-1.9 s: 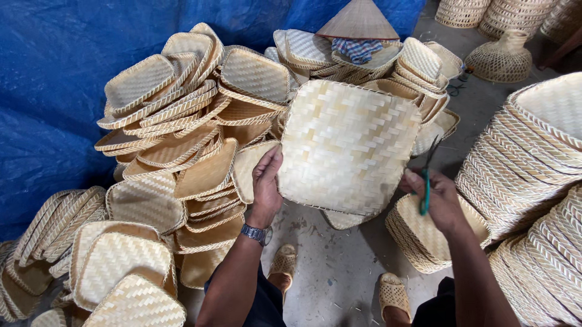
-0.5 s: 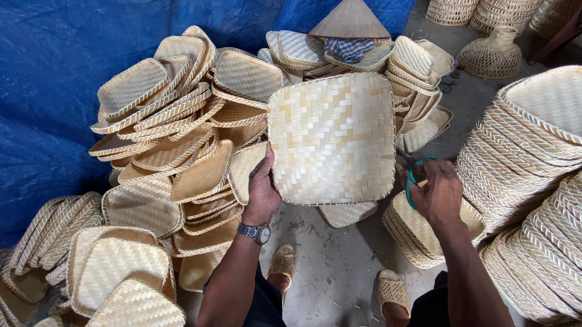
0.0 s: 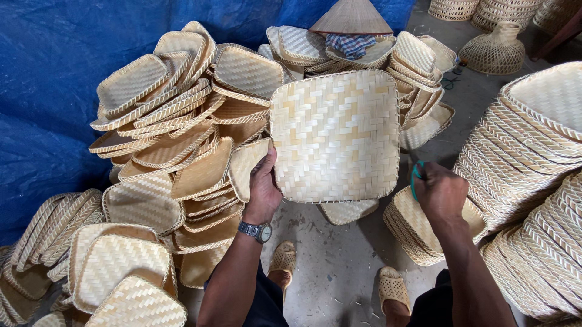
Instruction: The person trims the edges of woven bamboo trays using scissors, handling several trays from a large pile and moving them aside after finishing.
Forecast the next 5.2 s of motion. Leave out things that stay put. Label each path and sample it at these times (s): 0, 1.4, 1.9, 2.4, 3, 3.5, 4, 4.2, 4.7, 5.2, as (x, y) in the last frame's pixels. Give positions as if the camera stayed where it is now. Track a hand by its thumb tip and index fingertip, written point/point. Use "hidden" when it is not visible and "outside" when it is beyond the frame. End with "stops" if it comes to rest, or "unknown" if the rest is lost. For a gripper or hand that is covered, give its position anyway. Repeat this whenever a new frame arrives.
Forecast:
green-handled scissors: (416, 173) (434, 179) (479, 223) (473, 247) (468, 246) (485, 258) stops
square woven bamboo tray: (335, 136) (369, 143) (437, 185) (447, 213) stops
square woven bamboo tray: (349, 210) (349, 210) (349, 210) (349, 210) (349, 210) (349, 210) (387, 126) (387, 122) (392, 106) (358, 160)
left hand: (270, 150)/(283, 143) (347, 205)/(356, 194) (340, 202)/(345, 179) (328, 232)/(334, 215) (324, 220)/(322, 214) (337, 214)/(334, 220) (337, 198)/(341, 208) (340, 199)/(342, 209) (340, 191)/(340, 192) (304, 219)/(301, 216)
right hand: (411, 166)/(423, 171) (420, 180)/(427, 188) (469, 219)/(479, 229) (461, 245)/(465, 256) (455, 243)/(457, 255) (475, 248)/(473, 261) (475, 248)/(474, 259) stops

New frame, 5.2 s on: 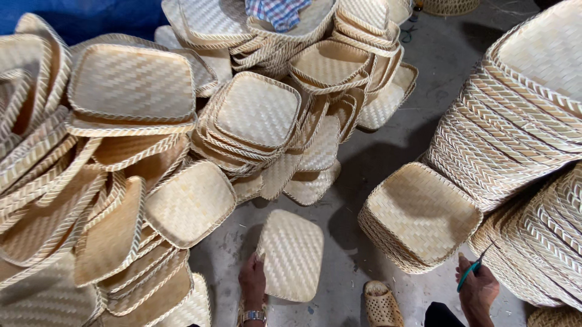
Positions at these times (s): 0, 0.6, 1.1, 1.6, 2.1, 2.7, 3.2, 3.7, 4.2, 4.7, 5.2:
green-handled scissors: (476, 265) (467, 241) (464, 224) (406, 241) (254, 314) (240, 290) (236, 290) (225, 294) (218, 311) (257, 310) (224, 286)
square woven bamboo tray: (290, 255) (302, 199) (331, 186) (242, 207) (149, 185) (174, 197) (209, 200) (202, 204) (175, 190) (39, 192) (28, 208)
left hand: (261, 255)/(258, 250) (270, 231)/(273, 211) outside/(261, 318) (136, 246)/(147, 221) (78, 284)/(64, 242) (87, 284)/(76, 240) (103, 263)/(102, 224) (92, 266)/(90, 226) (61, 263)/(59, 228) outside outside
right hand: (462, 255)/(459, 265) (449, 234)/(450, 233) (426, 214)/(421, 206) (375, 235)/(381, 241) outside/(292, 317) (244, 311)/(271, 286) (251, 299)/(270, 281) (244, 294)/(255, 280) outside/(255, 297) outside/(290, 321) (219, 324)/(272, 291)

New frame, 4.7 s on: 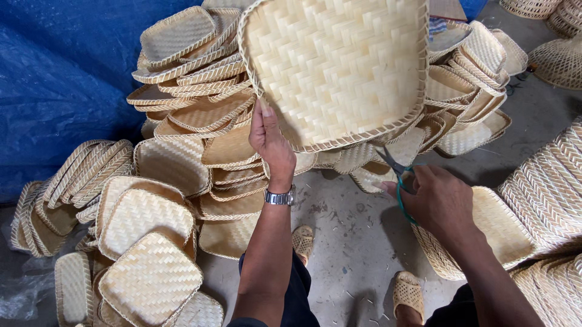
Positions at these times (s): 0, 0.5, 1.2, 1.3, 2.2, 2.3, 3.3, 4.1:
green-handled scissors: (398, 171) (380, 155) (380, 152) (379, 152) (389, 155) (384, 158) (367, 147) (357, 155)
square woven bamboo tray: (336, 64) (350, 63) (367, 59) (368, 59) (370, 64) (364, 66) (356, 78) (369, 81)
left hand: (266, 112)/(259, 95) (280, 112)/(269, 93) (284, 110)/(275, 91) (284, 109)/(276, 90) (287, 110)/(279, 91) (289, 108)/(280, 90) (292, 107)/(286, 91) (297, 107)/(292, 90)
right hand: (383, 189)/(413, 186) (370, 173)/(406, 168) (372, 171)/(405, 164) (374, 170)/(403, 164) (379, 172)/(391, 155) (375, 170)/(377, 142) (361, 165)/(362, 141) (359, 164)/(360, 147)

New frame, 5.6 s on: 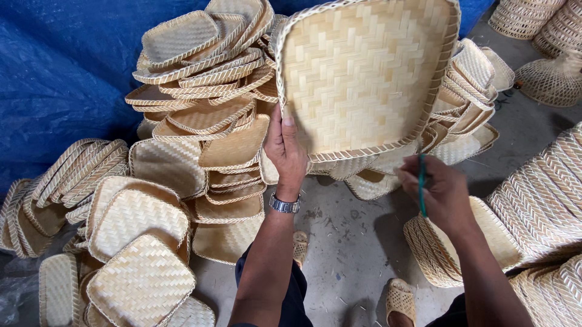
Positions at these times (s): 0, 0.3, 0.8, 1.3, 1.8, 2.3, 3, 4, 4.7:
green-handled scissors: (421, 177) (476, 160) (413, 163) (383, 168) (383, 169) (375, 168) (464, 154) (464, 130) (486, 137)
square woven bamboo tray: (366, 78) (368, 75) (364, 79) (382, 89) (393, 94) (365, 86) (353, 91) (363, 106) (398, 111)
left hand: (288, 118)/(280, 101) (280, 121)/(273, 104) (284, 118)/(278, 102) (301, 118)/(294, 100) (308, 120)/(303, 100) (302, 119)/(295, 101) (281, 117)/(281, 102) (285, 119)/(288, 106) (302, 125)/(308, 116)
right hand: (402, 176)/(406, 168) (445, 154)/(456, 156) (412, 174)/(429, 168) (396, 179)/(408, 172) (400, 178)/(409, 171) (383, 174)/(397, 177) (438, 164)/(466, 159) (434, 136)/(448, 139) (470, 141)/(472, 143)

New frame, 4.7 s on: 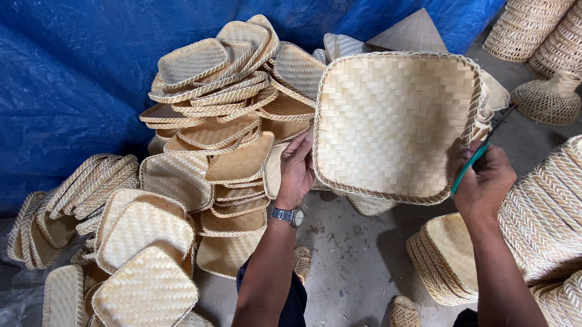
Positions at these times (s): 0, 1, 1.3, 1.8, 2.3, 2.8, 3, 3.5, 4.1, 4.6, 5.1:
green-handled scissors: (481, 150) (467, 179) (473, 176) (506, 191) (457, 193) (482, 200) (474, 201) (522, 196) (540, 200) (534, 201) (493, 202)
square woven bamboo tray: (397, 126) (382, 160) (389, 162) (379, 162) (368, 147) (370, 141) (377, 150) (395, 168) (412, 188) (408, 190) (387, 170)
left hand: (307, 139)/(312, 130) (312, 139)/(312, 141) (351, 164)/(333, 130) (356, 161)/(359, 150) (322, 150)/(324, 140) (323, 150)/(328, 140) (332, 156)/(338, 146) (330, 161)/(334, 151) (347, 171)/(356, 160) (347, 169)/(353, 160) (333, 158)/(338, 152)
right hand: (467, 154)/(468, 156) (455, 180)/(456, 185) (457, 182)/(459, 181) (483, 189)/(483, 185) (446, 195)/(457, 190) (462, 197)/(461, 199) (456, 196)/(457, 199) (489, 192)/(503, 186) (510, 189)/(520, 190) (498, 195)/(509, 193) (471, 199)/(477, 191)

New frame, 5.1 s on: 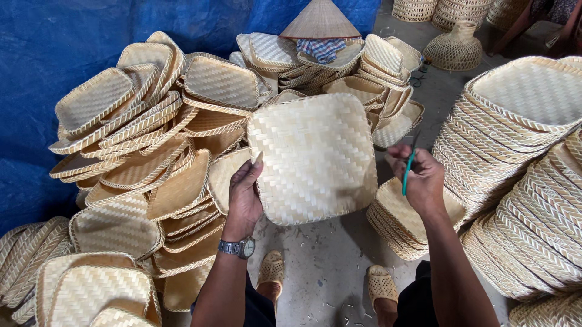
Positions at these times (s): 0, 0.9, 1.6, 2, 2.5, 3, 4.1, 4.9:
green-handled scissors: (410, 162) (405, 163) (397, 155) (393, 163) (386, 164) (400, 155) (400, 162) (461, 215)
square woven bamboo tray: (313, 159) (313, 157) (316, 159) (309, 158) (281, 135) (305, 143) (338, 154) (427, 188)
left hand: (258, 163)/(262, 155) (255, 164)/(257, 157) (256, 165)/(258, 158) (251, 164)/(253, 157) (220, 155)/(227, 143) (239, 164)/(246, 149) (322, 207)/(337, 193) (294, 221)/(299, 204)
right hand: (393, 164)/(395, 155) (389, 164)/(410, 163) (400, 165)/(410, 167) (393, 169)/(400, 166) (374, 162)/(364, 170) (382, 152)/(384, 152) (390, 165)/(399, 174) (453, 217)/(459, 224)

